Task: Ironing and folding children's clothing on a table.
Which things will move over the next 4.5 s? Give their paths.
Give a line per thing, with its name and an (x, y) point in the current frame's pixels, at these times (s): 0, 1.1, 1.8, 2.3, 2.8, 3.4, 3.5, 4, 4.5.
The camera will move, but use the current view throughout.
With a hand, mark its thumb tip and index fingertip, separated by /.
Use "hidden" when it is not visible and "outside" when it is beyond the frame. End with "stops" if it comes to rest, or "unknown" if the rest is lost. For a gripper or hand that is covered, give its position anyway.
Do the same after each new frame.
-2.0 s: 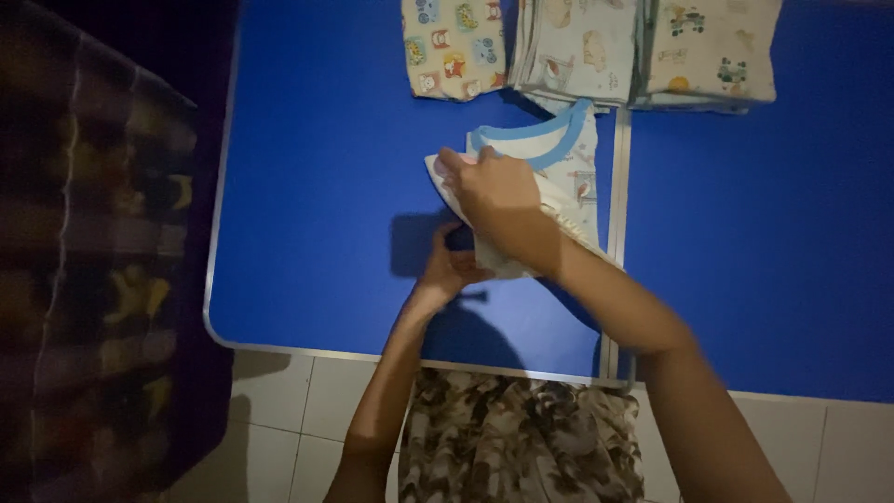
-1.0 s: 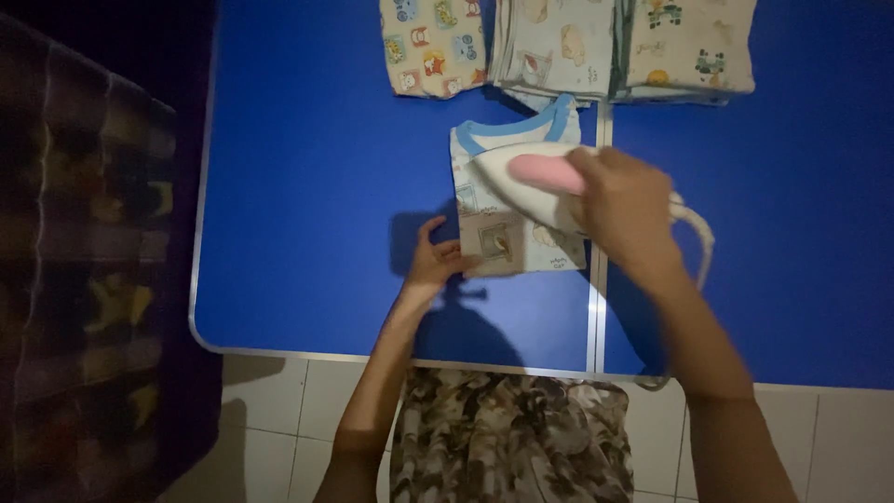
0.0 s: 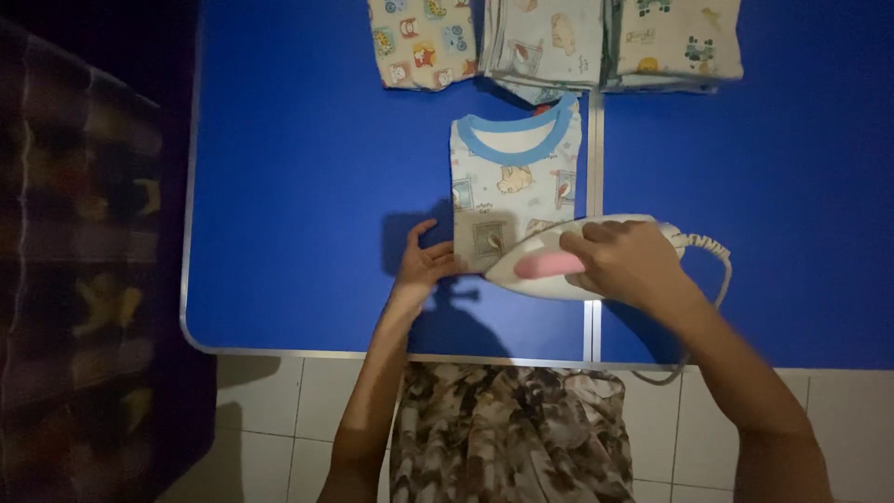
white and pink iron: (573, 260) (589, 239) (731, 213) (751, 213) stops
cream vehicle-print shirt: (680, 35) (680, 35) (680, 35) (680, 35) (679, 6) (675, 46) (676, 53) (672, 56) (684, 11)
left hand: (460, 260)/(435, 222) (452, 250)/(431, 217) (457, 186)/(431, 159) (468, 186)/(441, 161) (477, 189)/(448, 159) (479, 190)/(449, 161) (478, 190)/(449, 161) (473, 186)/(449, 161) (472, 170)/(446, 143)
right hand: (582, 275)/(571, 247) (595, 245)/(592, 206) (742, 192)/(756, 185) (675, 158)/(708, 104) (616, 69)/(611, 20) (609, 115)/(605, 80) (606, 134)/(609, 88) (617, 140)/(613, 102) (684, 67)/(687, 45)

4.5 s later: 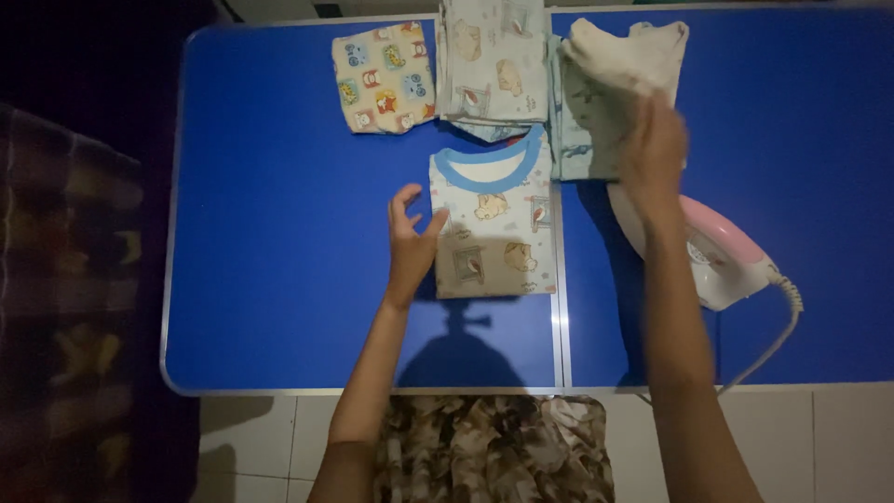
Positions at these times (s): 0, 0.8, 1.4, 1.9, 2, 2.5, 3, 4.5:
cream vehicle-print shirt: (626, 63) (496, 223) (490, 227) (493, 224) (496, 225) (523, 228) (499, 227) (489, 232)
left hand: (445, 212)/(418, 187) (460, 206)/(461, 176) (459, 220)/(448, 175) (455, 214)/(438, 181) (460, 215)/(453, 183) (507, 251)/(518, 200) (468, 233)/(455, 168) (525, 244)/(511, 198)
right hand: (633, 110)/(634, 90) (480, 296)/(461, 264) (523, 182)/(540, 168) (540, 171)/(567, 147) (538, 183)/(565, 159) (562, 193)/(573, 169) (536, 191)/(577, 147) (544, 188)/(535, 156)

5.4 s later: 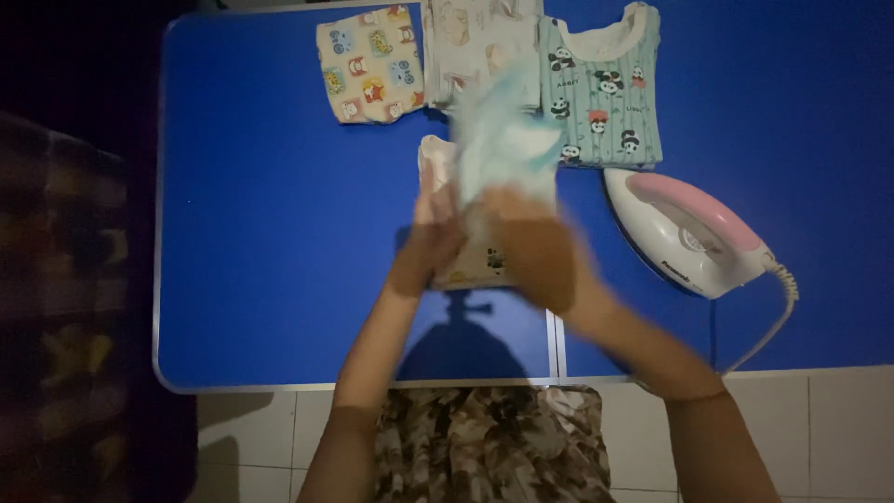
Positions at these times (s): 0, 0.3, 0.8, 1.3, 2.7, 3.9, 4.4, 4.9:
light teal airplane-print shirt: (506, 151) (491, 210) (489, 214) (488, 211) (490, 206) (490, 206) hidden hidden
green panda-print shirt: (601, 92) (601, 92) (601, 92) (601, 92) (601, 92) (639, 29) (488, 212) (488, 204)
left hand: (434, 168)/(477, 158) (450, 174)/(474, 175) (444, 161)/(433, 147) (430, 168)/(416, 160) (480, 186)/(476, 149) (497, 199)/(480, 162) (403, 166)/(474, 156) (452, 160)/(450, 148)
right hand: (501, 243)/(494, 194) (451, 320)/(446, 274) (531, 178)/(546, 159) (527, 160)/(544, 152) (502, 196)/(508, 151) (687, 40)/(670, 48) (470, 276)/(469, 238) (539, 168)/(573, 118)

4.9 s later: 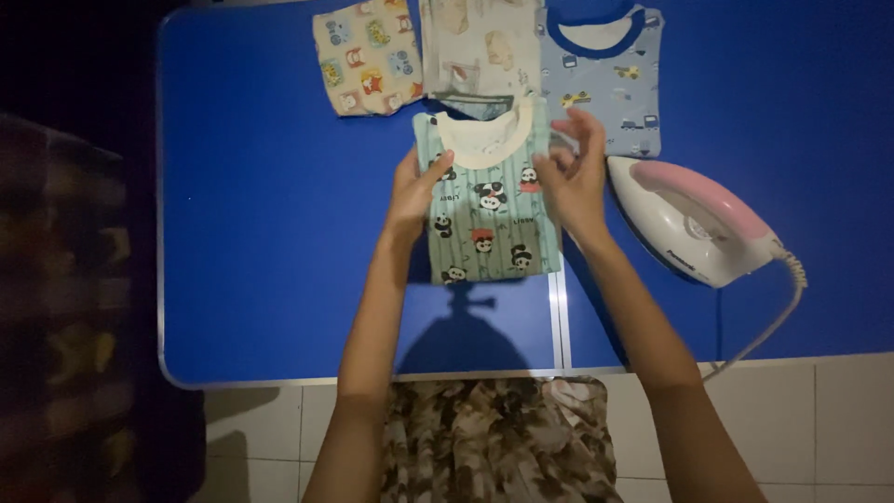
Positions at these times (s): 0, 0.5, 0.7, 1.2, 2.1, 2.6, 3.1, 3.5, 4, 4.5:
blue truck-print shirt with navy collar: (603, 84) (603, 84) (603, 84) (603, 84) (532, 146) (510, 184) (491, 184) (495, 190) stops
left hand: (449, 154)/(448, 142) (428, 129)/(422, 114) (430, 124)/(415, 107) (541, 188)/(541, 144) (442, 126)/(517, 126) (465, 161)/(493, 157) (457, 180)/(462, 161) (469, 194)/(412, 129) (509, 209)/(502, 166) (456, 200)/(416, 186)
right hand: (537, 161)/(572, 110) (543, 155)/(577, 106) (547, 152)/(577, 102) (570, 180)/(561, 121) (522, 224)/(520, 175) (563, 160)/(601, 104) (538, 170)/(580, 101) (542, 194)/(573, 111) (500, 185)/(508, 143) (542, 179)/(575, 146)

